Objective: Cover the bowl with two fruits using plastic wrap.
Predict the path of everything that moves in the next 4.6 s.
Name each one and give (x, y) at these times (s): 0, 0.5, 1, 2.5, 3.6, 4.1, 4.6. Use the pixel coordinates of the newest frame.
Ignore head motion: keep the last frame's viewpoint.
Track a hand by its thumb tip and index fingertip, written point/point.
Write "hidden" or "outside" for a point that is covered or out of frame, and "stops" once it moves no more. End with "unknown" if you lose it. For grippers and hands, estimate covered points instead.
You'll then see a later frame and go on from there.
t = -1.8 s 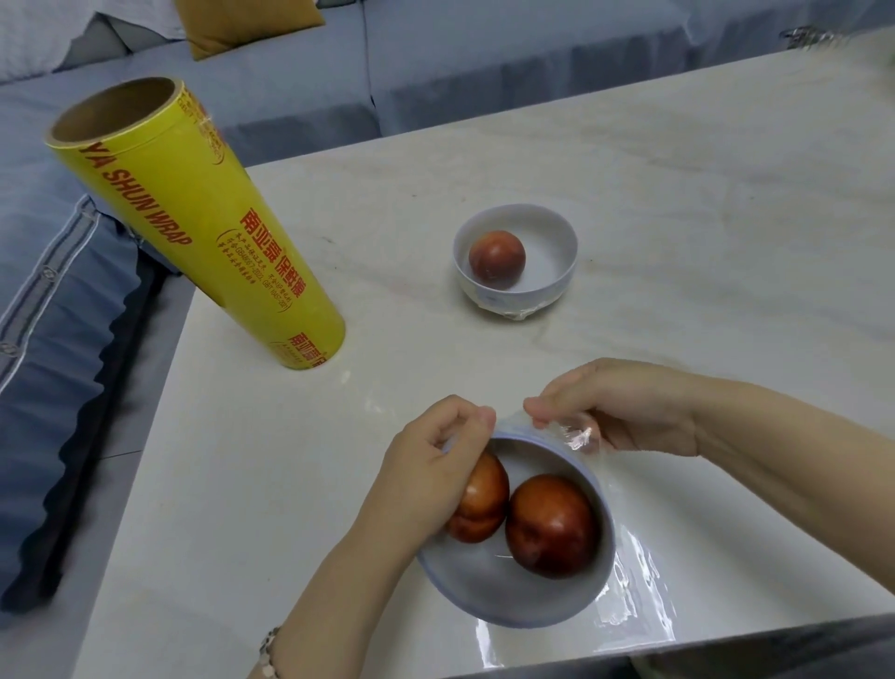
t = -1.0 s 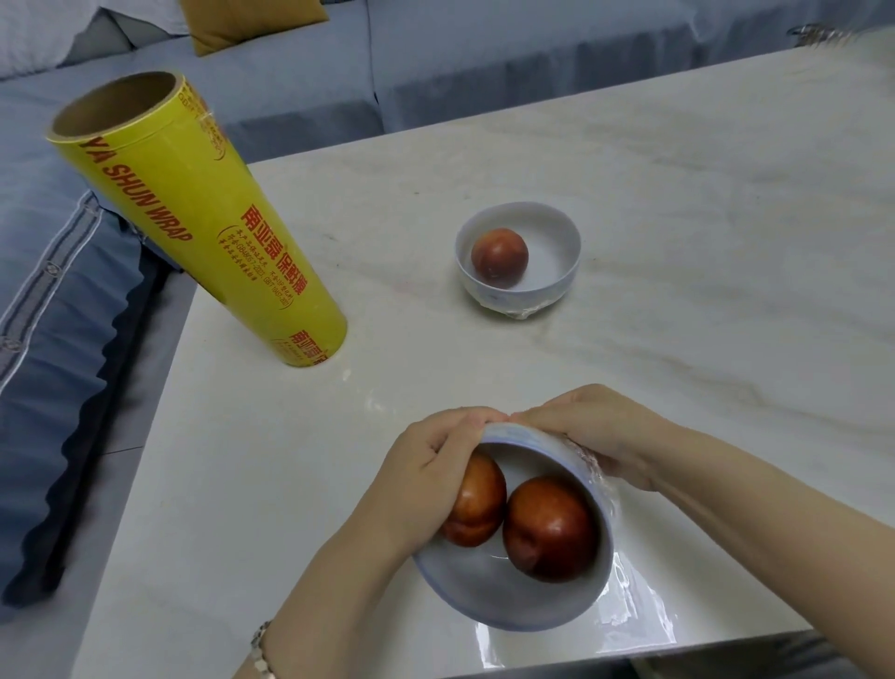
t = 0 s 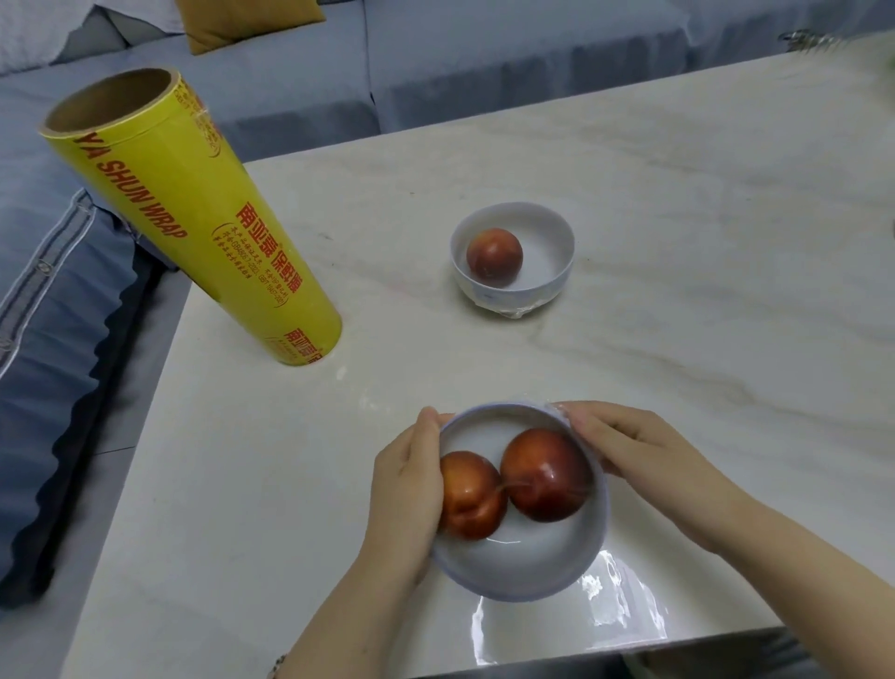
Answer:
white bowl with two nectarines: (519, 501) (504, 511) (505, 518) (513, 528) (500, 497) (492, 511) (488, 512)
clear plastic wrap sheet: (523, 494) (515, 497) (525, 497) (523, 513) (504, 490) stops
left hand: (428, 400)/(469, 421) (473, 396)/(491, 432) (482, 417)/(499, 426) (497, 449)/(514, 426) (448, 407)/(464, 415) (491, 410)/(497, 411) (474, 415)/(487, 416)
right hand: (561, 408)/(528, 424) (519, 399)/(518, 414) (524, 401)/(556, 431) (535, 422)/(538, 403) (534, 414)/(511, 418) (507, 416)/(537, 425) (529, 403)/(533, 407)

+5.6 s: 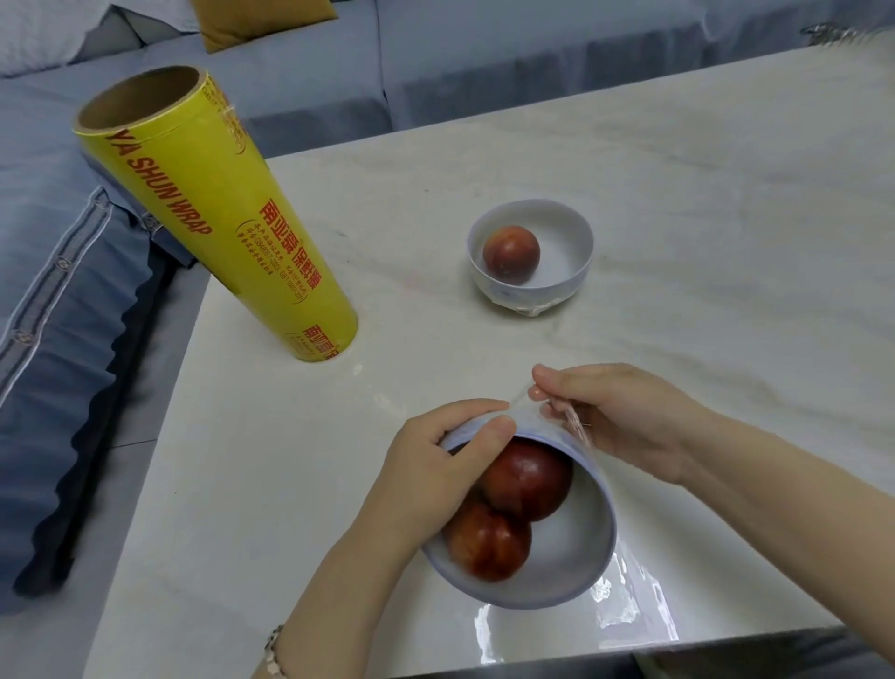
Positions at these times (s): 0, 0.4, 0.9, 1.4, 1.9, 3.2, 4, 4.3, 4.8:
white bowl with two nectarines: (519, 512) (518, 510) (522, 510) (524, 518) (515, 507) (500, 502) (504, 510) (510, 512) (512, 515)
clear plastic wrap sheet: (530, 491) (529, 489) (530, 497) (532, 504) (519, 498) (505, 493) (518, 496) (525, 496) (526, 497)
left hand: (512, 420)/(522, 410) (519, 417)/(528, 412) (513, 428)/(523, 403) (515, 444)/(525, 416) (495, 420)/(509, 407) (458, 389)/(491, 404) (469, 410)/(500, 414) (485, 413)/(509, 415) (490, 417)/(516, 418)
right hand: (530, 377)/(531, 401) (546, 398)/(519, 388) (510, 405)/(519, 410) (526, 435)/(551, 428) (543, 440)/(502, 400) (551, 441)/(523, 410) (546, 404)/(562, 420) (520, 404)/(555, 433) (516, 410)/(561, 442)

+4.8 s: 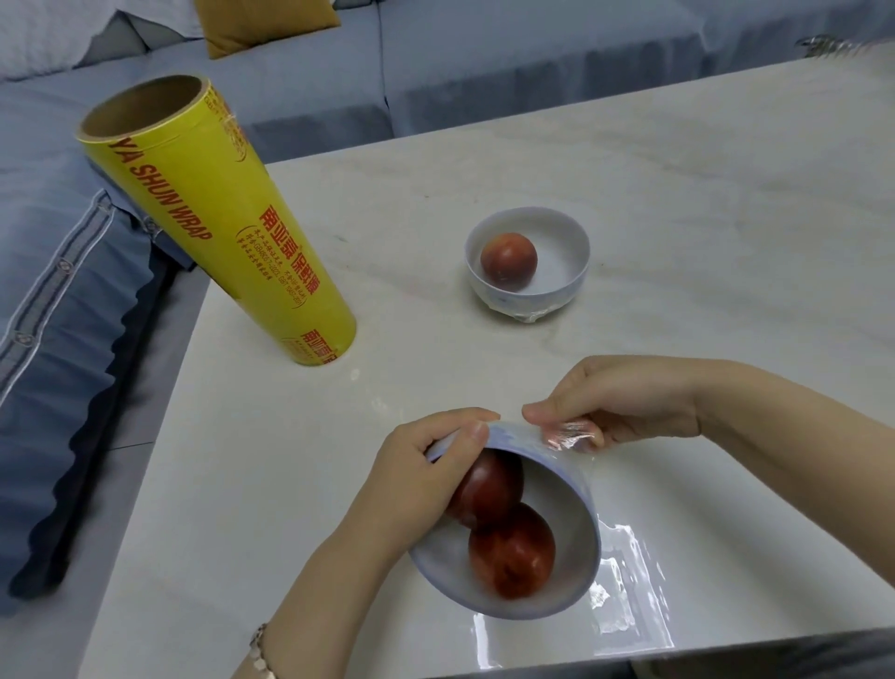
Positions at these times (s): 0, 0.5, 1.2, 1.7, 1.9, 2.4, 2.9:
white bowl with two nectarines: (505, 521) (503, 520) (506, 518) (493, 511) (499, 515) (496, 512) (487, 495)
clear plastic wrap sheet: (519, 503) (516, 500) (511, 508) (497, 504) (503, 508) (498, 506) (489, 487)
left hand: (485, 423)/(511, 424) (484, 428)/(504, 420) (468, 423)/(498, 422) (449, 408)/(474, 416) (456, 416)/(480, 418) (457, 406)/(467, 452) (456, 383)/(470, 422)
right hand: (510, 416)/(554, 448) (501, 376)/(509, 404) (587, 391)/(571, 396) (543, 424)/(504, 440) (557, 387)/(517, 406) (457, 429)/(460, 443) (552, 459)/(523, 457)

